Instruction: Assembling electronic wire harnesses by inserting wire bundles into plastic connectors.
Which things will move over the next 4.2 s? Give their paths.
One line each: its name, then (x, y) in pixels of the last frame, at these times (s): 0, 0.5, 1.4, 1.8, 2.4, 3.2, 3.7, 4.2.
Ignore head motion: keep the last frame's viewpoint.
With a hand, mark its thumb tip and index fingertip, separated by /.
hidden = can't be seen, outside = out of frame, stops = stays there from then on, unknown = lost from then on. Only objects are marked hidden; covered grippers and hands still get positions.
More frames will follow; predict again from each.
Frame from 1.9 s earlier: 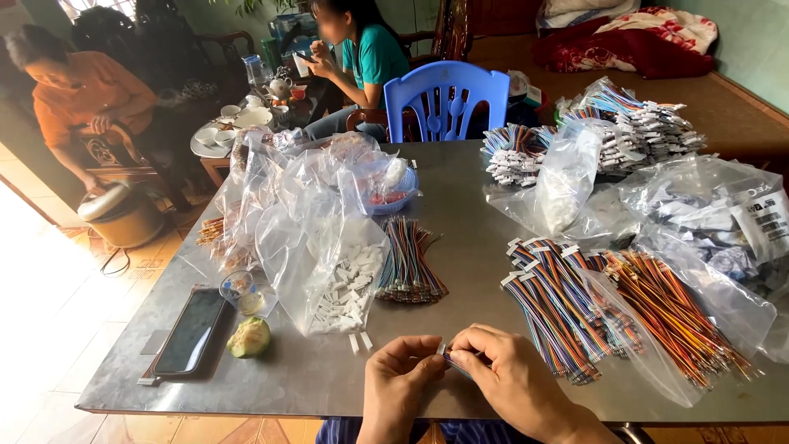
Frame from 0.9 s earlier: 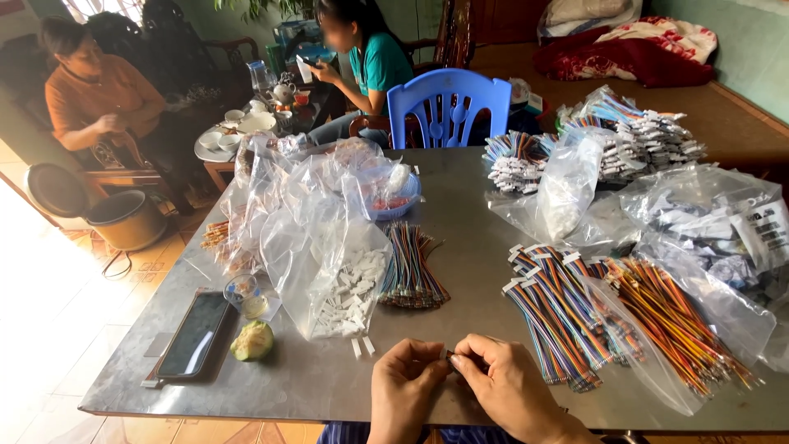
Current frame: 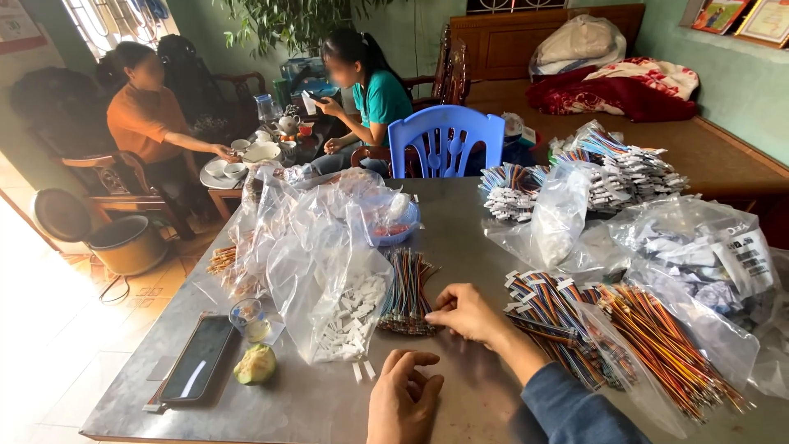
multicolored wire harness: (422, 296) (451, 290) (508, 249) (566, 226) (465, 341) (481, 358) (483, 361) (500, 412)
left hand: (436, 381)/(438, 367) (464, 395)/(454, 339) (446, 328)/(442, 292) (441, 321)/(435, 296) (465, 402)/(466, 403) (467, 409)/(472, 413) (471, 425)/(468, 429) outside
right hand: (426, 317)/(438, 310) (469, 298)/(473, 310) (536, 251)/(536, 251) (551, 271)/(543, 264) (464, 396)/(464, 393) (462, 404)/(461, 394) (468, 390)/(466, 385) (480, 379)/(489, 382)

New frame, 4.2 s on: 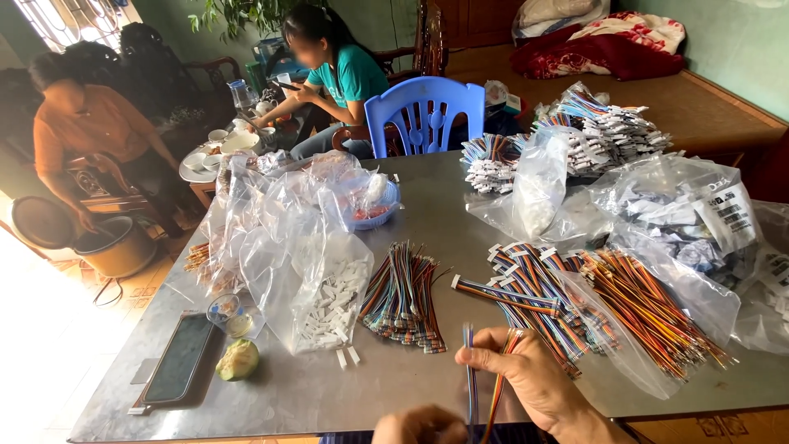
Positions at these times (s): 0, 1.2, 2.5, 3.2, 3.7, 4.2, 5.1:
multicolored wire harness: (481, 388) (487, 393) (464, 365) stops
small white plastic connector: (354, 355) hidden (425, 356) (429, 360) (432, 364) stops
left hand: (466, 431)/(464, 430) (393, 366)/(361, 364) (419, 356)/(426, 343) (423, 361)/(431, 349) (424, 367)/(433, 348) stops
right hand: (458, 358)/(468, 360) (445, 366)/(455, 378) (441, 369)/(459, 382) (440, 373)/(448, 386) (445, 374)/(454, 392) (445, 376)/(457, 391) (441, 380)/(454, 393)

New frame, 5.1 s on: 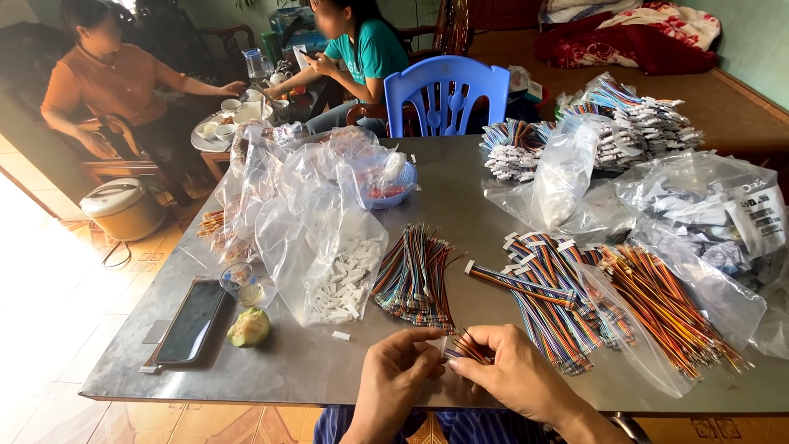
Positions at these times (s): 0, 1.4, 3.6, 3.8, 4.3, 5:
multicolored wire harness: (476, 354) (467, 356) (480, 362) (483, 384) (466, 391) (488, 393)
small white plastic connector: (443, 348) (440, 336) (469, 296) (443, 330) (440, 349) (440, 344)
left hand: (435, 351)/(445, 335) (436, 340)/(441, 352) unknown
right hand: (451, 362)/(464, 375) (445, 354)/(450, 372) (488, 317)/(484, 313) (464, 343)/(464, 347) (444, 361)/(448, 371) (461, 345)/(455, 352)

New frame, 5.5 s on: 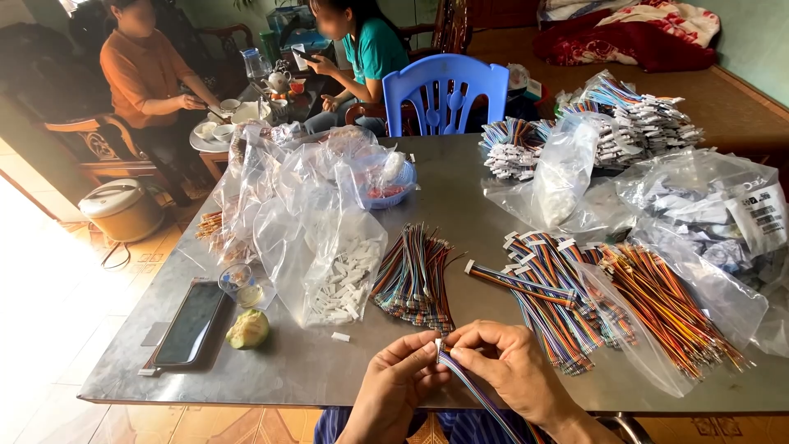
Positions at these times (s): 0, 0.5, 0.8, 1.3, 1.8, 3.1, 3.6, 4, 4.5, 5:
multicolored wire harness: (486, 396) (483, 397) (484, 399) (484, 399) (482, 398) (482, 382) (488, 387) (476, 374) (462, 367) (455, 362)
left hand: (435, 348)/(439, 338) (434, 348)/(440, 339) (436, 351)/(441, 341) (437, 350)/(441, 341) (438, 351)/(443, 342) (442, 350)/(444, 341) (441, 353)/(442, 342) (441, 349)/(444, 340) (445, 349)/(448, 354) (436, 344)/(440, 355)

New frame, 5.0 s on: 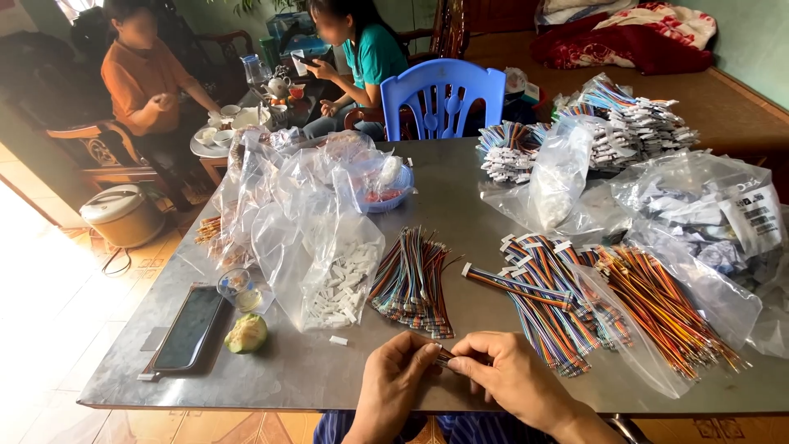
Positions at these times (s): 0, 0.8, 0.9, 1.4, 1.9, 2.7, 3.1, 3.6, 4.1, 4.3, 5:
multicolored wire harness: (454, 363) (544, 302) stops
multicolored wire harness: hidden (415, 268) (425, 263) (459, 283) (477, 315) (442, 311) (459, 321) (487, 351) (469, 401) (472, 404) (502, 381)
small white plastic connector: (441, 354) (498, 277) stops
left hand: (435, 344)/(438, 355) (431, 355)/(437, 328) (437, 362)/(441, 325) (437, 341)/(436, 325) (452, 367)/(448, 367) (441, 355)/(439, 363) (447, 367)/(445, 370) (482, 413)/(471, 415) (443, 356)/(434, 363) (439, 356)/(433, 367) (353, 341)/(354, 335)
right hand: (451, 363)/(452, 372) (418, 290)/(430, 279) (433, 278)/(433, 271) (453, 335)/(453, 331) (452, 328)/(466, 349) (452, 347)/(449, 347) (438, 354)/(444, 360) (479, 316)/(484, 313) (432, 376)/(441, 383) (436, 381)/(458, 389) (451, 343)/(458, 353)

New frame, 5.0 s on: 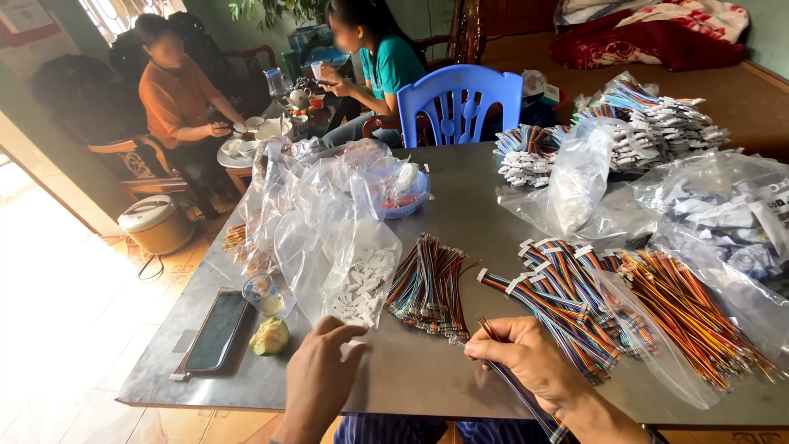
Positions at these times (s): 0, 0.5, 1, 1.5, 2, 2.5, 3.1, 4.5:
multicolored wire harness: (519, 388) (519, 380) (495, 352) (492, 352) (496, 356) (518, 388) (519, 395) (492, 360)
small white plastic connector: (355, 344) (400, 341) (450, 338) (451, 339) (454, 343) stops
left hand: (370, 346)/(372, 340) (395, 345)/(399, 334) (444, 337)/(454, 323) (445, 338)/(454, 326) (449, 342)/(459, 331) (450, 351)/(459, 334) stops

